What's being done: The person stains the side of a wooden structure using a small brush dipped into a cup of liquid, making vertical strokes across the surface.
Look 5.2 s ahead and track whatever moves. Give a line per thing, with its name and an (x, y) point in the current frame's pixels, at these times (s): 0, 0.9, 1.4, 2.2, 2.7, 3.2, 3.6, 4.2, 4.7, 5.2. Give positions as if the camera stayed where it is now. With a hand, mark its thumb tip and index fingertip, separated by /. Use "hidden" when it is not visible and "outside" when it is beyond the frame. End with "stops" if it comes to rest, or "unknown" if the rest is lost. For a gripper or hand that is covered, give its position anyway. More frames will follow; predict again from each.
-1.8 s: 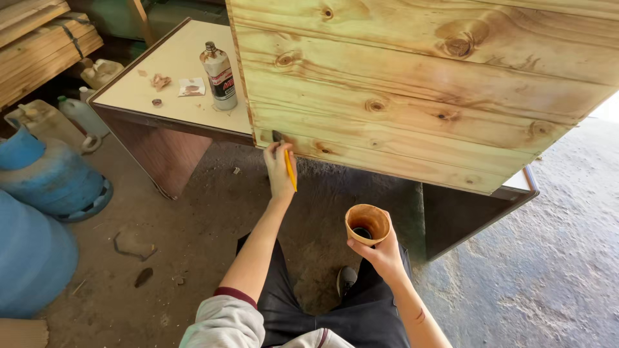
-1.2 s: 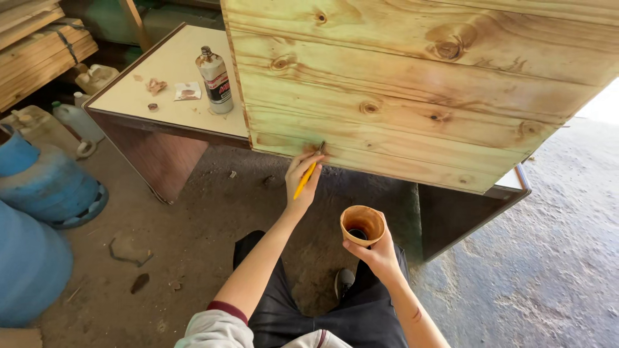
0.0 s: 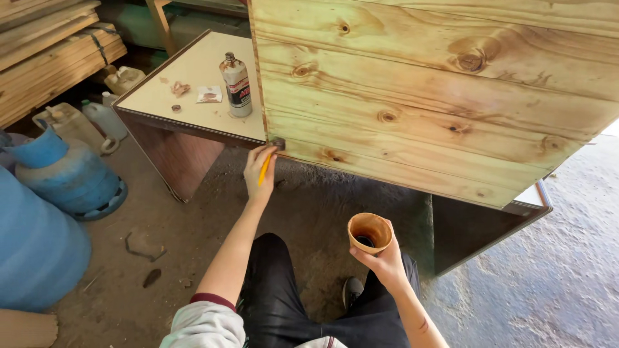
yellow-handled paintbrush: (268, 160) (291, 161) (336, 181) (288, 172) (263, 170) (280, 164) (314, 166) (342, 170) (289, 159) (263, 155)
left hand: (274, 155)/(275, 147) (299, 157)/(299, 148) (345, 179)/(348, 173) (295, 170)/(295, 164) (269, 165)/(269, 160) (287, 160)/(287, 154) (323, 160)/(324, 156) (351, 170)/(352, 165) (297, 157)/(297, 151) (269, 152)/(269, 148)

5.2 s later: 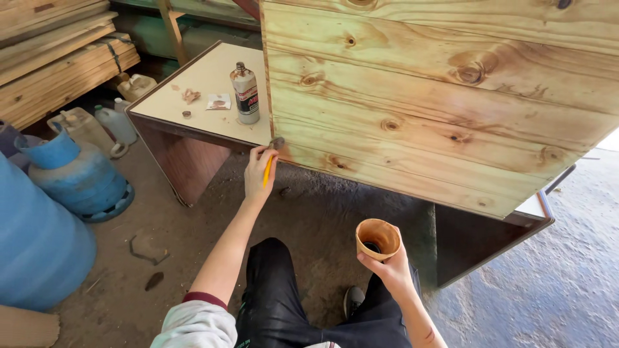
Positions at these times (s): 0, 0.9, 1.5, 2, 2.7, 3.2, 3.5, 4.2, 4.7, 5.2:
yellow-handled paintbrush: (270, 160) (303, 159) (348, 166) (298, 149) (261, 142) (279, 143) (301, 150) (328, 160) (307, 154) (272, 143)
left hand: (276, 158)/(276, 154) (311, 154)/(311, 150) (358, 166)/(359, 161) (306, 147)/(306, 142) (267, 137)/(270, 134) (287, 138)/(289, 134) (310, 148)/(310, 144) (338, 159)/(340, 156) (314, 153)/(315, 147) (278, 140)/(280, 137)

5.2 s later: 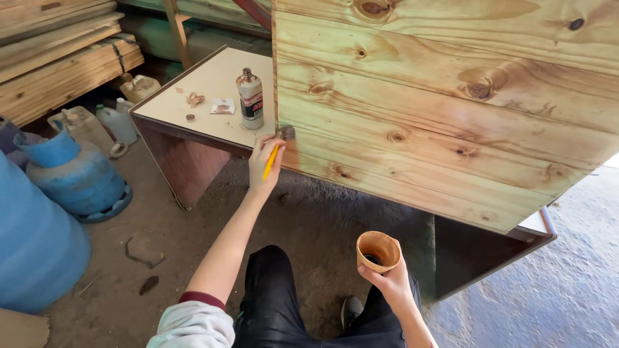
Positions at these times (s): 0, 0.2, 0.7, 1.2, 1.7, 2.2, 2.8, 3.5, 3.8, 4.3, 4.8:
yellow-handled paintbrush: (276, 150) (267, 152) (250, 177) (251, 141) (249, 131) (254, 155) (249, 149) (249, 135) (258, 143) (252, 166) (256, 141)
left hand: (282, 147)/(284, 144) (275, 148)/(275, 145) (260, 167)/(258, 164) (261, 132)/(259, 128) (253, 123)/(250, 117) (258, 149)/(256, 144) (257, 140)/(254, 137) (254, 130)/(250, 120) (266, 137)/(262, 127) (258, 157)/(255, 153) (263, 132)/(260, 126)

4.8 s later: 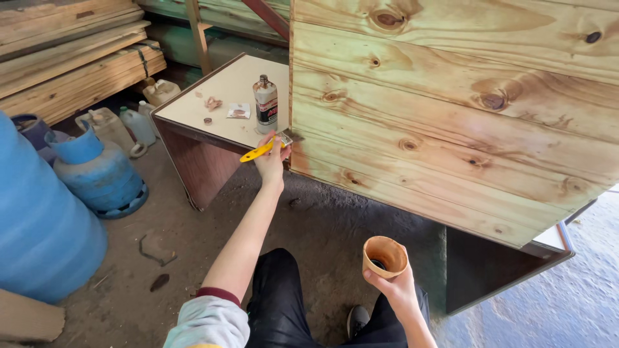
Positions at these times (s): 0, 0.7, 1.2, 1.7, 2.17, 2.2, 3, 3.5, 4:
yellow-handled paintbrush: (271, 146) (297, 149) (356, 232) (372, 257) (375, 263) (376, 262) (384, 244) (389, 245) (390, 241)
tan cup of wood stain: (385, 258) (380, 253) (373, 258) (374, 265) (375, 268) (376, 267) (384, 261) (391, 260) (397, 260)
left hand: (278, 137)/(275, 132) (307, 146)/(300, 132) (365, 244)/(377, 234) (376, 267)/(375, 258) (377, 272)/(376, 263) (378, 272)/(376, 262) (384, 248)/(387, 242) (392, 250)/(393, 246) (392, 246)/(396, 244)
right hand: (364, 271)/(383, 244) (360, 266)/(379, 238) (352, 274)/(376, 239) (350, 281)/(375, 245) (349, 281)/(375, 246) (350, 281)/(376, 246) (363, 274)/(387, 242) (369, 272)/(395, 241) (373, 269)/(400, 240)

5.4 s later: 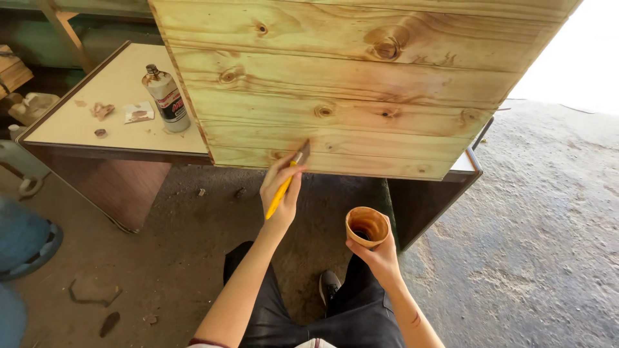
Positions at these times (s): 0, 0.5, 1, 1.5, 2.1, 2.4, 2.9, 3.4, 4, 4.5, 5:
yellow-handled paintbrush: (288, 179) (325, 158) (364, 161) (383, 163) (336, 154) (314, 161) (321, 158) (385, 156) (379, 153) (325, 153) (293, 155)
tan cup of wood stain: (368, 228) (380, 242) (383, 246) (393, 246) (394, 228) (393, 228) (395, 233) (398, 241) stops
left hand: (299, 172)/(305, 168) (333, 155)/(337, 147) (370, 156)/(378, 150) (391, 162)/(400, 159) (343, 150)/(351, 148) (320, 157)/(327, 153) (327, 154)/(330, 148) (393, 152)/(401, 149) (386, 151)/(394, 148) (333, 149)/(340, 147) (300, 151)/(304, 146)
right hand: (346, 241)/(365, 214) (359, 254)/(375, 229) (362, 256)/(378, 233) (370, 255)/(389, 232) (372, 239)/(391, 216) (371, 238)/(389, 215) (372, 243)/(390, 220) (375, 250)/(392, 228) (377, 252)/(390, 231) stops

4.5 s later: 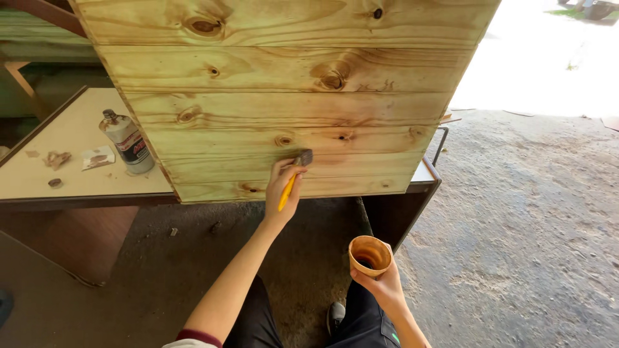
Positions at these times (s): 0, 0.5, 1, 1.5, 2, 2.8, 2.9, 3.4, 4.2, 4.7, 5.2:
yellow-handled paintbrush: (293, 178) (261, 183) (304, 177) (348, 173) (351, 170) (253, 187) (257, 191) (315, 187) (369, 181) (316, 179) (271, 184)
tan cup of wood stain: (370, 257) (371, 257) (374, 259) (376, 262) (378, 261) (371, 264) (369, 264) (372, 267) (386, 269) (387, 266) (396, 268)
left hand: (299, 174)/(307, 171) (268, 178)/(272, 173) (312, 171)/(317, 168) (357, 169)/(364, 166) (357, 168)/(364, 166) (258, 184)/(264, 177) (262, 188)/(266, 182) (320, 180)/(323, 179) (375, 181)/(379, 177) (323, 176)/(328, 174) (275, 180)/(281, 174)
right hand: (350, 270)/(364, 245) (351, 270)/(361, 246) (354, 273)/(367, 248) (356, 275)/(370, 248) (358, 275)/(369, 249) (351, 278)/(363, 253) (350, 278)/(362, 252) (353, 281)/(366, 253) (365, 282)/(377, 255) (366, 279)/(378, 253) (375, 281)/(386, 257)

